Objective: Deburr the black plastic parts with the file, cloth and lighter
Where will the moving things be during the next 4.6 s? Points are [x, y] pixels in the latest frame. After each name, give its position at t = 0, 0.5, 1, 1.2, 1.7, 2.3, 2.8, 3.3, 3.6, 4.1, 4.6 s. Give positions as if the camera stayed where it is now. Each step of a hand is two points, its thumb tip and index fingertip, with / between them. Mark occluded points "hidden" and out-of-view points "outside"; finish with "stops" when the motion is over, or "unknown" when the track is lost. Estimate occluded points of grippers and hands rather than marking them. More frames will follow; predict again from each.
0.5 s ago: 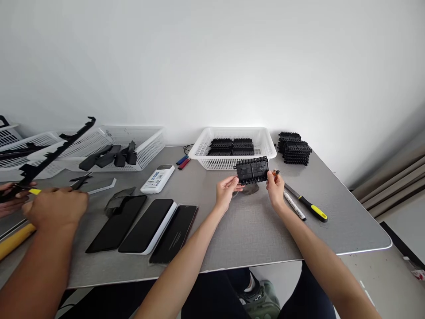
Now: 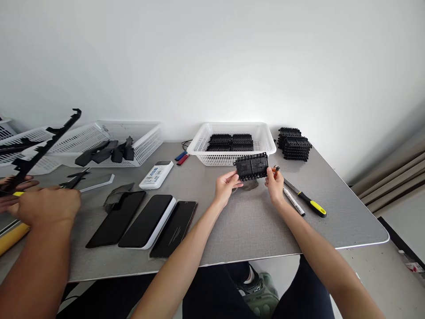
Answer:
black ribbed plastic part: [252, 167] [247, 166] [252, 169] [257, 172] [263, 176] [260, 173] [253, 170] [259, 171] [263, 176] [248, 165] [254, 167]
orange lighter: [276, 174] [273, 176] [252, 193] [248, 196] [252, 193] [258, 188] [271, 181] [260, 188] [252, 190] [268, 176] [269, 176]
left hand: [240, 175]/[239, 171] [238, 174]/[236, 171] [242, 176]/[240, 172] [245, 179]/[244, 175] [246, 184]/[249, 178] [247, 182]/[248, 177] [242, 178]/[242, 174] [246, 180]/[248, 175] [247, 183]/[250, 177] [239, 176]/[239, 172] [248, 182]/[243, 168]
right hand: [268, 167]/[269, 173] [275, 167]/[269, 174] [250, 183]/[250, 191] [247, 187]/[247, 194] [250, 184]/[251, 190] [258, 178]/[259, 184] [273, 171]/[273, 176] [260, 177]/[260, 183] [251, 182]/[251, 188] [255, 173]/[263, 178] [257, 170]/[258, 176]

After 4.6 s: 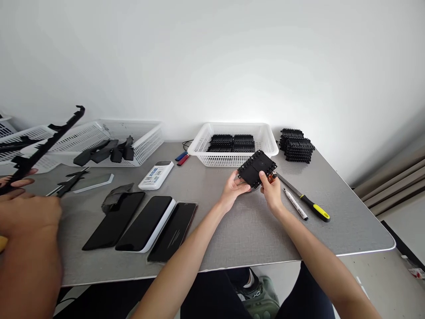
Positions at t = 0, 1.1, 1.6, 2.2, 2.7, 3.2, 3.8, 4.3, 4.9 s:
black ribbed plastic part: [256, 169] [251, 174] [258, 175] [258, 175] [260, 176] [243, 169] [254, 173] [251, 175] [258, 178]
orange lighter: [272, 178] [269, 179] [259, 189] [265, 186] [261, 189] [271, 178] [275, 176] [280, 174] [253, 198]
left hand: [250, 185]/[244, 169] [246, 181]/[245, 177] [249, 185]/[252, 178] [248, 185]/[250, 178] [249, 187]/[252, 179] [242, 178]/[236, 172] [241, 176]/[242, 179] [244, 179]/[239, 176] [247, 182]/[242, 181]
right hand: [259, 172]/[260, 178] [266, 175]/[268, 183] [257, 182]/[258, 188] [266, 176]/[265, 183] [259, 180]/[259, 186] [257, 176]/[264, 178] [265, 173]/[269, 178] [273, 168]/[272, 176] [250, 189]/[252, 195]

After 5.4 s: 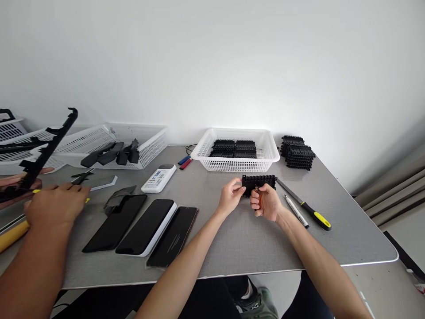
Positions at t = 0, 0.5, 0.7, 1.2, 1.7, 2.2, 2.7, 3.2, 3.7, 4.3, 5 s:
black ribbed plastic part: [259, 183] [254, 182] [257, 182] [255, 180] [248, 175] [252, 178] [249, 178] [254, 178] [259, 180] [258, 180] [243, 176]
orange lighter: [259, 199] [269, 192] [263, 196] [258, 198] [264, 186] [269, 186] [268, 183] [258, 194] [260, 195] [263, 192] [270, 184]
left hand: [247, 187]/[244, 185] [244, 185]/[242, 183] [246, 186]/[244, 185] [245, 186]/[242, 183] [248, 188]/[237, 178] [242, 180]/[244, 178] [242, 181]/[243, 180] [246, 184]/[247, 184] [249, 188]/[252, 184] [248, 188]/[251, 183] [236, 179]/[237, 177]
right hand: [259, 190]/[260, 195] [269, 183]/[270, 189] [262, 187]/[262, 193] [253, 188]/[254, 194] [255, 183]/[257, 184] [260, 183]/[264, 190] [265, 183]/[264, 186] [257, 187]/[256, 194] [258, 188]/[258, 194] [263, 184]/[262, 190] [260, 179]/[266, 190]

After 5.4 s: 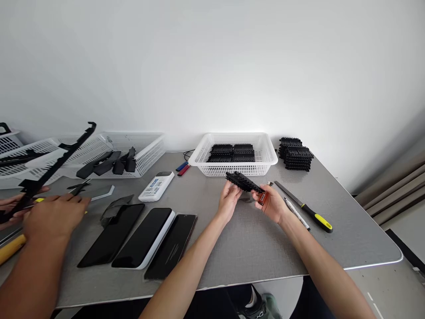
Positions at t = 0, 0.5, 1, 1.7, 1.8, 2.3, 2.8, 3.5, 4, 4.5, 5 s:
black ribbed plastic part: [244, 183] [254, 178] [250, 177] [258, 180] [261, 182] [262, 183] [252, 178] [248, 176] [252, 180] [245, 180] [244, 180]
orange lighter: [263, 197] [274, 185] [270, 185] [258, 204] [259, 205] [258, 203] [265, 198] [270, 189] [273, 187] [265, 184] [266, 200]
left hand: [239, 185]/[238, 179] [239, 184]/[239, 185] [242, 186]/[239, 183] [249, 191]/[245, 185] [250, 192]/[246, 186] [250, 193]/[247, 187] [244, 188]/[240, 183] [241, 186]/[237, 182] [244, 187]/[240, 185] [238, 184]/[235, 185] [238, 184]/[235, 184]
right hand: [259, 185]/[262, 190] [262, 187]/[271, 191] [262, 184]/[268, 188] [254, 196]/[255, 203] [254, 196]/[255, 203] [254, 194]/[254, 202] [263, 189]/[263, 196] [258, 187]/[268, 193] [262, 183]/[268, 188] [267, 183]/[266, 183] [270, 201]/[266, 199]

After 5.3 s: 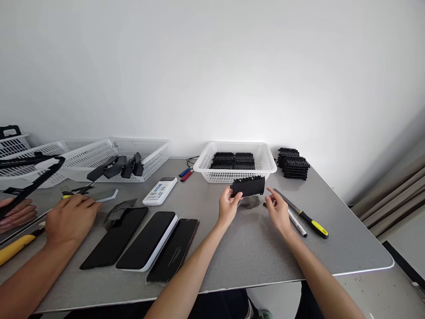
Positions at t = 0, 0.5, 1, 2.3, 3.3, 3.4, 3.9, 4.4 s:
black ribbed plastic part: [248, 186] [256, 196] [252, 197] [248, 195] stops
metal file with black and yellow handle: [302, 214] [302, 214] [301, 214] [263, 186] [262, 194] [256, 199] stops
right hand: [266, 198]/[265, 191] [269, 197]/[269, 198] [282, 200]/[281, 197] [265, 186]/[268, 197] [261, 195]/[274, 206] [257, 197]/[269, 206] stops

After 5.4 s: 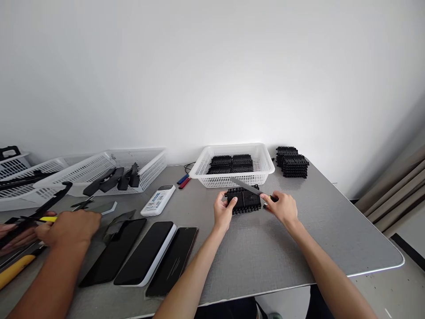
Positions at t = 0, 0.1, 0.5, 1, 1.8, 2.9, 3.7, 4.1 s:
black ribbed plastic part: [244, 199] [244, 199] [244, 200] [244, 200] [242, 199] [248, 203] [250, 202] [249, 210]
metal file with black and yellow handle: [260, 194] [259, 196] [262, 194] [259, 198] [257, 200] [270, 189] [269, 189] [264, 194]
left hand: [238, 197]/[231, 194] [239, 197]/[231, 194] [239, 197]/[231, 194] [239, 198]/[231, 194] [237, 197]/[229, 194] [243, 200]/[235, 196] [243, 199]/[237, 194] [245, 199]/[240, 197]
right hand: [262, 194]/[275, 206] [260, 196]/[272, 206] [263, 194]/[276, 206] [258, 197]/[271, 208] [257, 199]/[269, 209] [259, 196]/[270, 197] [263, 193]/[265, 199] [257, 198]/[264, 206]

